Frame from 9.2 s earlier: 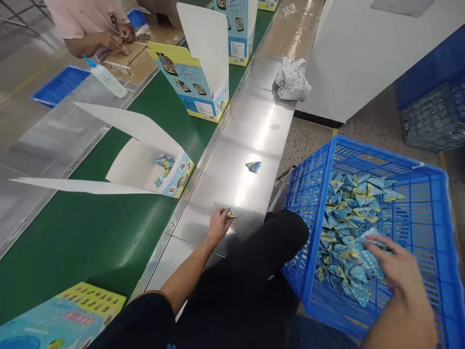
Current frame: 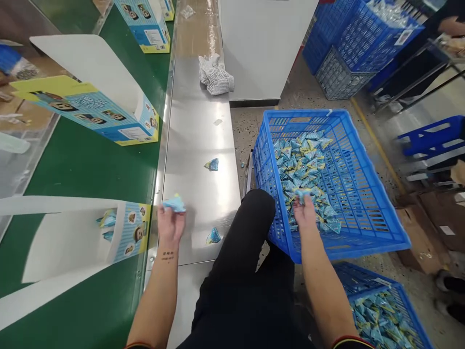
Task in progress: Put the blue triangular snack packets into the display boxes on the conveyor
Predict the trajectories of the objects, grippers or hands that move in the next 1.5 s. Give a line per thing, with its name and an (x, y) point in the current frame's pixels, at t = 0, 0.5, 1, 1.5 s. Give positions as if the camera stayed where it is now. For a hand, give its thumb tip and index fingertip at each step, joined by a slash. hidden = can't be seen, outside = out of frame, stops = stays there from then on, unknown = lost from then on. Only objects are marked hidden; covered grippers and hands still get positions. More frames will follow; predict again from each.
blue triangular snack packet: (174, 204) (176, 198) (173, 209) (160, 204)
handful of blue triangular snack packets: (302, 196) (323, 196) (274, 216) (252, 214)
left hand: (175, 207)/(173, 203) (174, 201)/(178, 192) (163, 213)/(173, 200) (154, 207)/(157, 195)
right hand: (304, 190)/(307, 195) (331, 196)/(324, 196) (285, 216)/(266, 198) (263, 207)/(256, 196)

